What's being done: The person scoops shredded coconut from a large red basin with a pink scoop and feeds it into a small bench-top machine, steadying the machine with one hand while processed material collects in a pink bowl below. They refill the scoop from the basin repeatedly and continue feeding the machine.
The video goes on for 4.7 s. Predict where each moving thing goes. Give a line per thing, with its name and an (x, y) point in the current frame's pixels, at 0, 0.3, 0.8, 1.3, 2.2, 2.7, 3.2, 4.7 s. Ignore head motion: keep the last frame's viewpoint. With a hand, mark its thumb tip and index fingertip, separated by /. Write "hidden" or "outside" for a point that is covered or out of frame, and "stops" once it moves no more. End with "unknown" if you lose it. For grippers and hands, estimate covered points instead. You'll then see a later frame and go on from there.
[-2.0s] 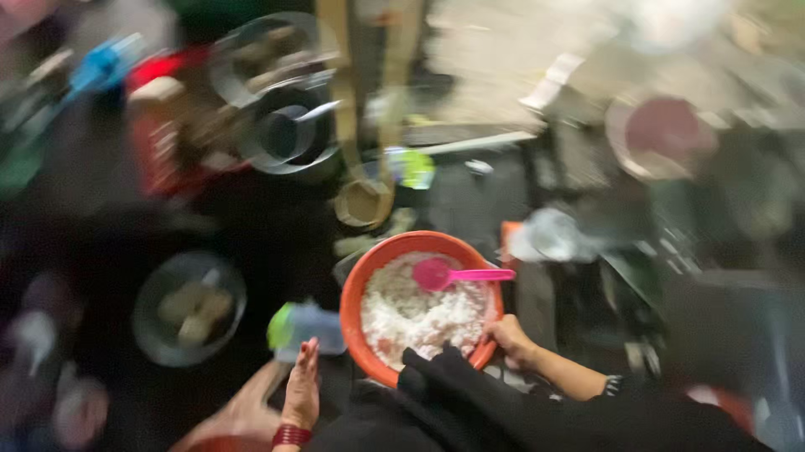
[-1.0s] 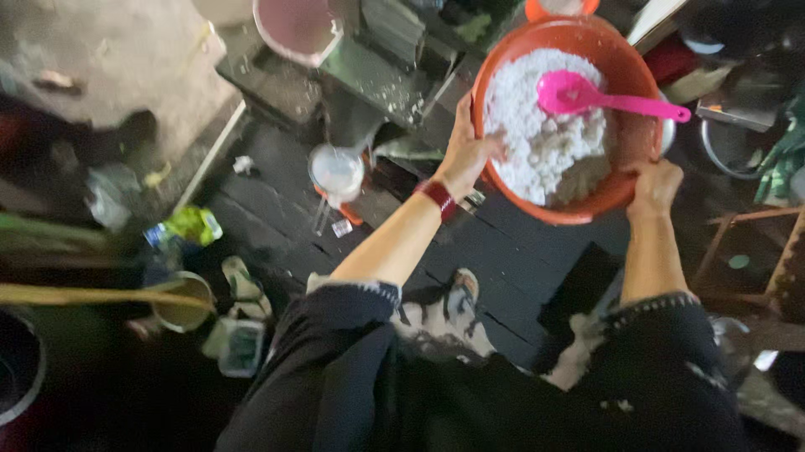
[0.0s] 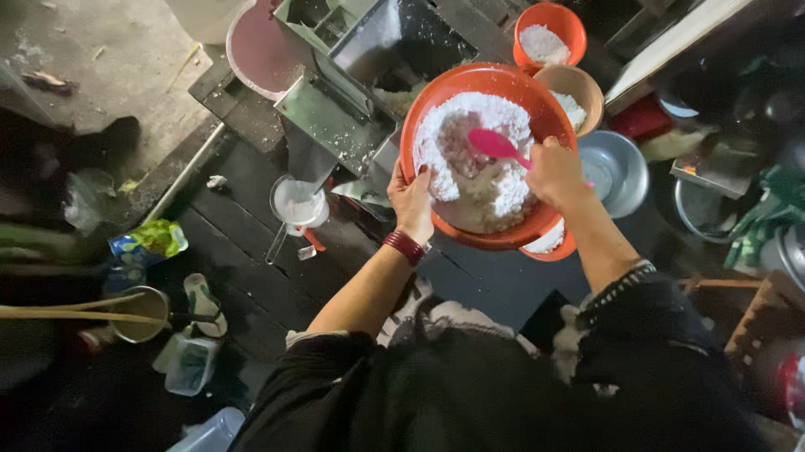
large red basin of shredded coconut: (488, 156) (487, 162) (480, 163) (472, 166) (459, 196) (462, 184) (472, 162) (468, 155)
pink plastic scoop: (509, 149) (541, 135) (499, 158) (522, 134) (399, 68) (416, 65) (510, 168) (424, 17)
left hand: (426, 168)/(417, 149) (425, 173)/(415, 152) (413, 173)/(404, 152) (404, 190)/(400, 175) (404, 230)/(395, 215) (402, 206)/(395, 190) (402, 176)/(396, 163) (400, 176)/(386, 158)
right hand: (534, 164)/(534, 160) (557, 158)/(555, 147) (501, 173)/(496, 175) (521, 151)/(504, 152) (397, 74)/(405, 74) (422, 70)/(423, 73) (502, 187)/(510, 179) (447, 34)/(418, 16)

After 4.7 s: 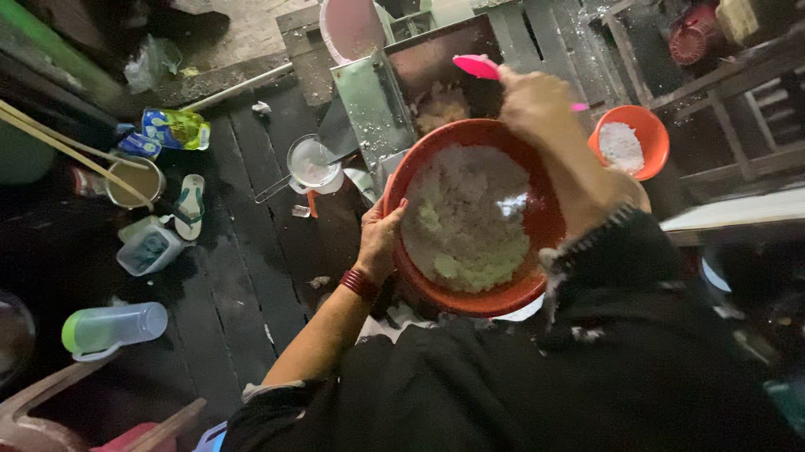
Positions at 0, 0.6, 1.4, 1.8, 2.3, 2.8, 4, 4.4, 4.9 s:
pink plastic scoop: (496, 73) (489, 198) (507, 217) (491, 207) (512, 108) (493, 143) (507, 171) (460, 71) (504, 237)
left hand: (405, 202)/(402, 179) (416, 190)/(408, 162) (404, 197)/(394, 170) (400, 199)/(394, 174) (399, 200)/(394, 177) (397, 195)/(398, 178) (395, 210)/(393, 193) stops
right hand: (518, 97)/(501, 67) (499, 209)/(493, 198) (506, 218)/(506, 216) (488, 212)/(485, 216) (519, 116)/(514, 122) (522, 143)/(510, 142) (517, 181)/(501, 175) (481, 95)/(472, 56) (514, 258)/(522, 253)

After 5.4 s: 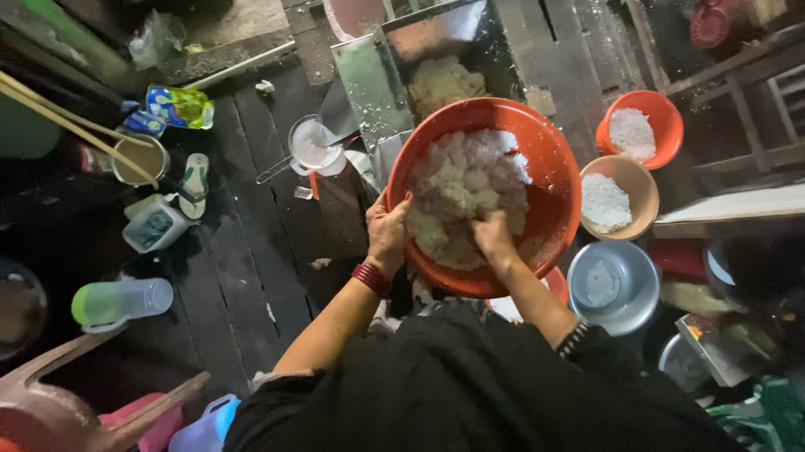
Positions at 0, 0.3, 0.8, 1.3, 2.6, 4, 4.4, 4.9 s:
large red basin of shredded coconut: (483, 197) (482, 199) (484, 200) (483, 200) (472, 206) (472, 206) (467, 208) (454, 216)
pink plastic scoop: (478, 216) (493, 225) (534, 151) (479, 45) (468, 58) (480, 84) (458, 82) (448, 81)
left hand: (409, 196)/(410, 180) (409, 198)/(408, 180) (408, 196)/(407, 176) (409, 198)/(408, 178) (399, 205)/(398, 182) (397, 200)/(398, 179) (397, 204)/(399, 184) (385, 218)/(386, 196)
right hand: (467, 217)/(461, 218) (494, 233)/(482, 225) (540, 163)/(522, 158) (491, 65)/(479, 55) (480, 81)/(487, 66) (490, 94)/(494, 87) (463, 90)/(467, 87) (465, 91)/(463, 90)

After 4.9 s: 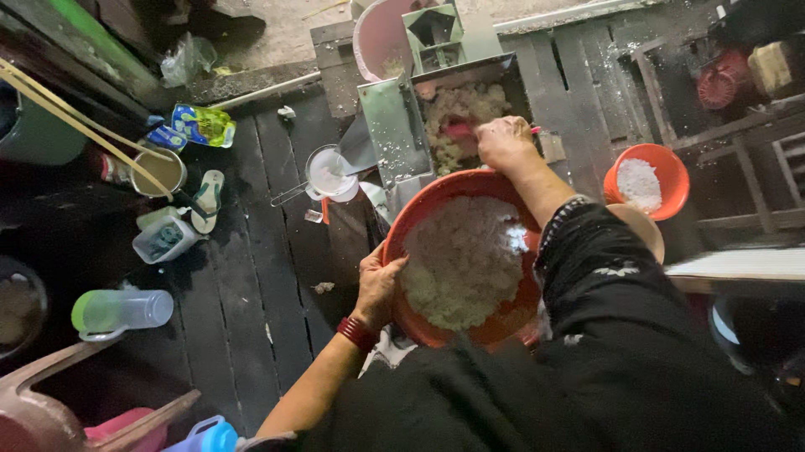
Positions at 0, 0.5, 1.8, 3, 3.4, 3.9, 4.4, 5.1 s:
pink plastic scoop: (473, 129) (490, 126) (493, 138) (505, 117) (486, 129) (502, 132) (495, 134) (492, 117)
left hand: (406, 257)/(408, 235) (409, 255)/(411, 234) (412, 252)/(413, 228) (417, 247)/(416, 220) stops
right hand: (489, 140)/(486, 138) (499, 139)/(498, 135) (506, 149)/(508, 144) (520, 132)/(523, 131) (494, 130)/(494, 131) (509, 149)/(525, 146) (501, 137)/(501, 138) (486, 134)/(485, 126)

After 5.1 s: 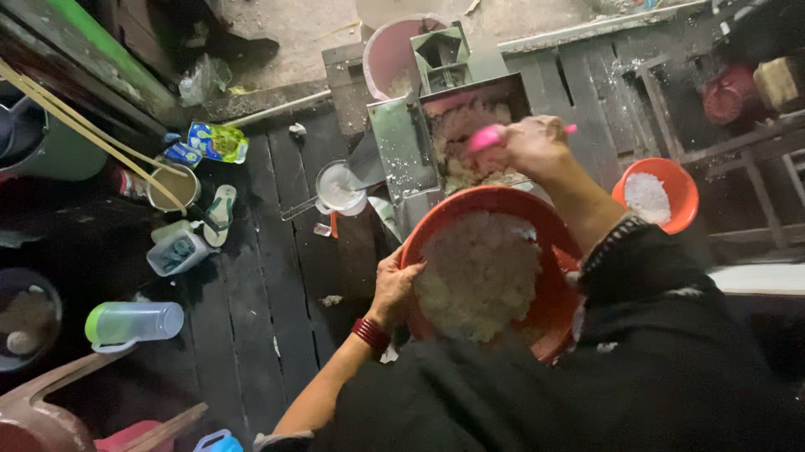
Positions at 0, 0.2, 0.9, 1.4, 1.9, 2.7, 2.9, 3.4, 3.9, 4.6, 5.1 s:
pink plastic scoop: (501, 136) (497, 144) (507, 145) (507, 149) (507, 149) (492, 148) (515, 87) (480, 98) (493, 101) (513, 161) (511, 134)
left hand: (425, 262)/(425, 236) (423, 263)/(422, 236) (425, 262)/(424, 233) (424, 261)/(425, 234) (423, 261)/(424, 234) (424, 262)/(423, 232) (424, 263)/(424, 234) (422, 261)/(424, 234) (423, 261)/(423, 236) (414, 280)/(417, 258) (417, 272)/(419, 252)
right hand: (496, 152)/(494, 144) (500, 155)/(504, 155) (514, 152)/(516, 153) (503, 158)/(514, 153) (510, 154)/(516, 154) (496, 149)/(500, 150) (522, 114)/(524, 111) (494, 127)/(498, 126) (500, 130)/(505, 128) (515, 173)/(512, 170) (523, 143)/(518, 144)

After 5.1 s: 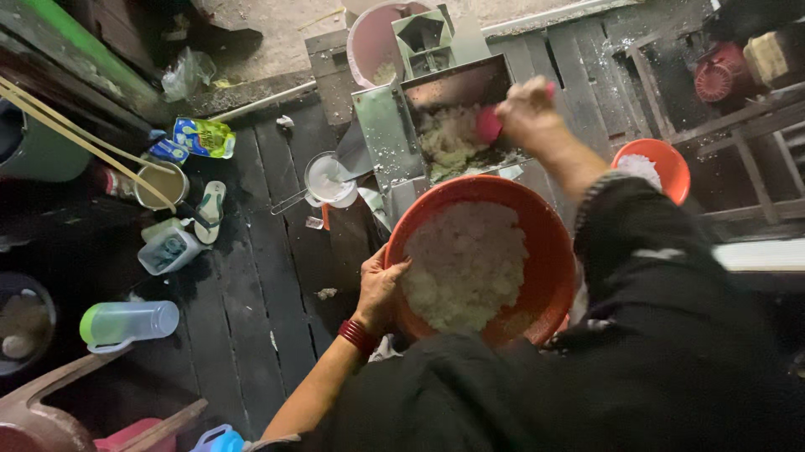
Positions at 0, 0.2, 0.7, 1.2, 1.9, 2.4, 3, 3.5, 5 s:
pink plastic scoop: (501, 118) (478, 130) (492, 135) (468, 148) (483, 123) (487, 108) (462, 150) (486, 117) (495, 126)
left hand: (409, 261)/(410, 241) (408, 259)/(408, 237) (406, 264)/(407, 240) (401, 271)/(402, 247) (406, 256)/(409, 229) (411, 255)/(411, 225) stops
right hand: (513, 127)/(508, 128) (483, 131)/(477, 130) (509, 140)/(512, 146) (477, 154)/(478, 156) (464, 145)/(485, 128) (492, 131)/(500, 127) (485, 150)/(481, 145) (498, 121)/(496, 125) (500, 130)/(501, 133)

